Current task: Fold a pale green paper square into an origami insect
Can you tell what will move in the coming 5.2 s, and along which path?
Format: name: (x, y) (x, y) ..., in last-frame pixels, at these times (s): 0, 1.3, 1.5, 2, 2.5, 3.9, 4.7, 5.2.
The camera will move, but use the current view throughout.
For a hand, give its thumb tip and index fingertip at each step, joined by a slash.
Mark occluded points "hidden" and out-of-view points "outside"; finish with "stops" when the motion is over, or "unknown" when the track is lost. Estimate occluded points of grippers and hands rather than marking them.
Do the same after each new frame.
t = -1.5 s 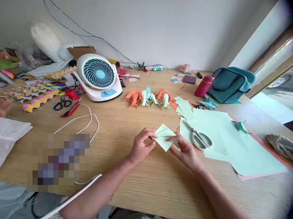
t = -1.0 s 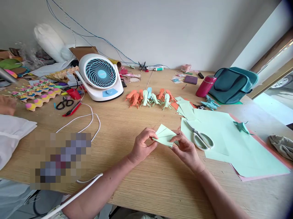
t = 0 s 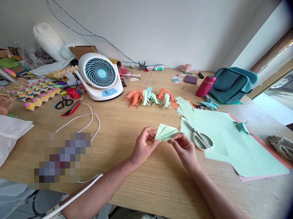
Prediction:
pale green folded origami paper: (166, 133) (164, 133) (164, 134) (163, 137) (162, 137) (166, 139) stops
left hand: (160, 140)/(156, 131) (163, 141)/(160, 144) (164, 143)/(161, 145) (165, 144)/(163, 142) (165, 145)/(164, 144) (166, 149)/(162, 149) (167, 150)/(164, 148) (167, 148)/(164, 148)
right hand: (171, 140)/(173, 141) (167, 142)/(167, 142) (167, 142)/(167, 145) (163, 143)/(167, 148) (166, 143)/(168, 148) (169, 138)/(174, 148) (168, 140)/(172, 148) (171, 138)/(174, 147)

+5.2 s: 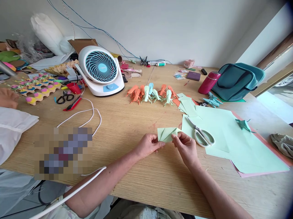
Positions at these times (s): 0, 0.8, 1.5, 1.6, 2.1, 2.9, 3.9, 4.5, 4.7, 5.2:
left hand: (168, 143)/(165, 144) (168, 142)/(160, 146) (166, 142)/(162, 143) (166, 141)/(161, 144) (165, 142)/(161, 144) (165, 142)/(160, 144) (160, 138)/(161, 132) (161, 143)/(165, 141) (161, 140)/(162, 138) (161, 140)/(161, 138)
right hand: (172, 134)/(176, 143) (164, 140)/(170, 146) (167, 138)/(170, 142) (167, 138)/(170, 142) (164, 140)/(172, 146) (176, 132)/(176, 147) (171, 141)/(173, 149) (173, 139)/(175, 137) (175, 138)/(173, 141) (175, 139)/(174, 140)

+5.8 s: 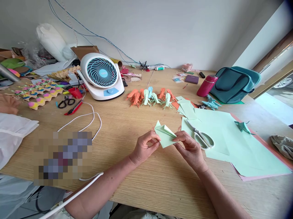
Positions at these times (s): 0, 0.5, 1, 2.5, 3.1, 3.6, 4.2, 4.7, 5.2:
left hand: (159, 142)/(160, 142) (163, 143)/(160, 143) (164, 144)/(160, 145) (162, 138)/(160, 135) (163, 141)/(162, 133) (164, 142)/(160, 133) stops
right hand: (174, 143)/(173, 143) (173, 143)/(173, 144) (171, 142)/(174, 140) (168, 142)/(167, 143) (169, 139)/(169, 144) (167, 140)/(167, 145) (169, 139)/(169, 143) (170, 140)/(167, 142) (172, 137)/(169, 142)

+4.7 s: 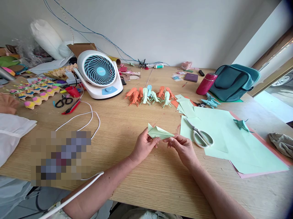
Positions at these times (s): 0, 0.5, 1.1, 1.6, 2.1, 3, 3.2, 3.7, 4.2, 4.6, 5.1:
left hand: (162, 137)/(158, 128) (162, 138)/(158, 130) (164, 140)/(159, 137) (165, 142)/(159, 137) (162, 142)/(158, 135) (163, 141)/(158, 129) (164, 140)/(160, 132) (163, 139)/(157, 143) (165, 143)/(161, 143) (165, 141)/(162, 144) (162, 137)/(158, 142)
right hand: (169, 138)/(166, 141) (171, 136)/(169, 140) (168, 137)/(167, 142) (165, 139)/(166, 144) (162, 140)/(165, 146) (167, 141)/(160, 146) (166, 140)/(162, 146) (167, 139)/(166, 143) (163, 141)/(166, 146) (164, 140)/(166, 146) (166, 139)/(163, 146)

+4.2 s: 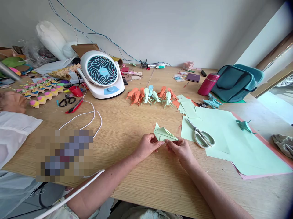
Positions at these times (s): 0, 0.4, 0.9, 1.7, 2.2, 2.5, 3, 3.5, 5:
pale green folded origami paper: (163, 134) (164, 134) (163, 133) (162, 134) (162, 136) (163, 140) (161, 143) (159, 139) (158, 137)
left hand: (166, 143)/(162, 142) (166, 141)/(162, 143) (163, 137)/(159, 141) (161, 135)/(157, 141) (160, 135)/(155, 140) (162, 137)/(154, 143) (164, 141)/(158, 144) (161, 136)/(157, 141) (166, 143)/(160, 145)
right hand: (164, 141)/(167, 145) (164, 140)/(167, 145) (166, 139)/(164, 145) (162, 142)/(161, 149) (172, 136)/(166, 146) (165, 141)/(168, 147) (162, 143)/(168, 150) (160, 148)/(165, 157) (158, 150)/(163, 158)

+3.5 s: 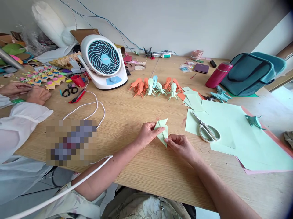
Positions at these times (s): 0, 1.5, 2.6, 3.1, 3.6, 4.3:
pale green folded origami paper: (163, 131) (162, 129) (161, 126) (162, 127) (161, 128) (161, 130)
left hand: (165, 128)/(160, 133) (170, 135)/(164, 137) (168, 131)/(159, 133) (169, 134)/(161, 136) (165, 128)/(158, 135) (163, 126)/(159, 132)
right hand: (164, 140)/(169, 149) (162, 142)/(166, 150) (178, 128)/(183, 146) (162, 140)/(163, 149) (162, 141)/(163, 152) (162, 142)/(164, 153)

